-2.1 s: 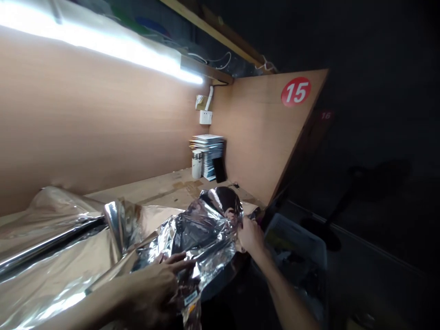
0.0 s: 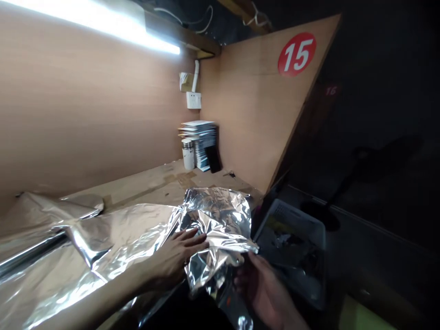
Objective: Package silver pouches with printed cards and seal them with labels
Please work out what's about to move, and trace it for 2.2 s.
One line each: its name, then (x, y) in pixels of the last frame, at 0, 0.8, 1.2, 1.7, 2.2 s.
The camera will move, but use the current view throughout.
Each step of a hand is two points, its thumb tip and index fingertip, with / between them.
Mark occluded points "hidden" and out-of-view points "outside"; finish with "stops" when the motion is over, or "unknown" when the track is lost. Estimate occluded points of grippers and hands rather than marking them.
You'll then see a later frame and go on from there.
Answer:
silver foil balloon: (217, 237) (213, 217) (207, 224) (215, 217) (220, 214)
left hand: (193, 263)/(212, 243) (198, 246)/(205, 210) (192, 220)/(194, 227) (210, 212)/(212, 201) (216, 226)/(217, 205)
right hand: (251, 254)/(246, 255) (212, 227)/(204, 218) (229, 222)/(229, 228) (229, 206)/(229, 206) (235, 230)/(227, 215)

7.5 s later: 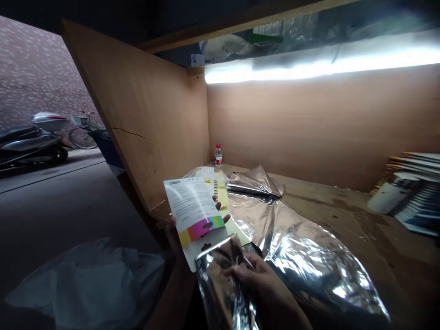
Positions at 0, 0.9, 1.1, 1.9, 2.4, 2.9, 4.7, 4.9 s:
silver foil balloon: (225, 284) (238, 253) (251, 242) hidden hidden hidden hidden hidden
printed card package: (196, 218) (223, 204) (236, 203) (305, 247) (298, 253) (298, 247) (286, 235) (287, 234)
left hand: (174, 216)/(206, 196) (210, 208)/(232, 193) (221, 204)/(251, 197) (301, 238)/(301, 221) (289, 298)/(296, 278) (290, 264)/(283, 268) (283, 236)/(274, 227) unknown
right hand: (236, 262)/(228, 257) (244, 226)/(252, 220) (262, 251)/(248, 236) (280, 289)/(290, 267) (317, 299)/(308, 281) (310, 272)/(317, 280) (247, 249)/(245, 252) (249, 252)/(247, 243)

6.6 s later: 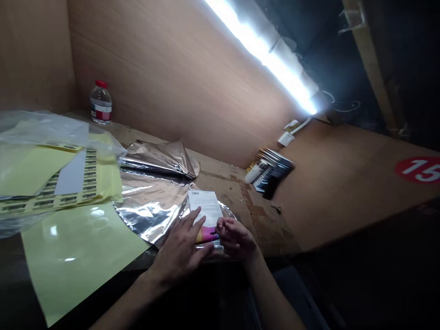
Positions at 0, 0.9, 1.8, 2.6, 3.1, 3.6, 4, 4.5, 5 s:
silver foil balloon: (162, 192) (162, 192) (162, 192) (162, 192) (162, 192) (192, 198) (206, 201) (221, 217) (211, 210)
printed card package: (206, 215) (212, 213) (211, 215) (205, 214) (200, 218) (280, 156) stops
small clear sealing sticker: (219, 226) (228, 241) (221, 239) hidden hidden hidden hidden hidden hidden
left hand: (208, 245)/(207, 220) (234, 245)/(235, 255) (218, 243)/(219, 239) (208, 255)/(209, 235) (188, 219)/(186, 207) unknown
right hand: (226, 226)/(221, 229) (238, 241)/(232, 243) (225, 237)/(223, 241) (217, 220)/(225, 224) (247, 215)/(241, 218) (301, 149)/(297, 151) (272, 238)/(272, 251) (251, 278)/(243, 279) (224, 290)/(217, 277)

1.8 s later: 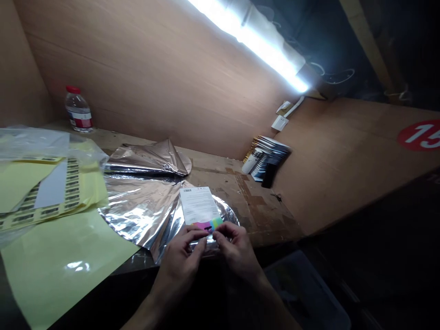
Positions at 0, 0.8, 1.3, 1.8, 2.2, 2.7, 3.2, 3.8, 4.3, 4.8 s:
silver foil balloon: (155, 197) (155, 197) (155, 197) (189, 196) (204, 196) (217, 211) (206, 205) (208, 192) (205, 208) (202, 187)
printed card package: (200, 211) (199, 210) (192, 215) (273, 141) stops
left hand: (206, 239)/(209, 233) (202, 250)/(202, 230) (173, 218)/(174, 206) unknown
right hand: (213, 231)/(213, 236) (210, 214)/(219, 218) (233, 206)/(230, 210) (292, 131)/(289, 134) (268, 226)/(269, 239) (246, 268)/(239, 270) (219, 283)/(210, 272) (246, 227)/(246, 218) (276, 262)/(271, 233) (238, 201)/(236, 208)

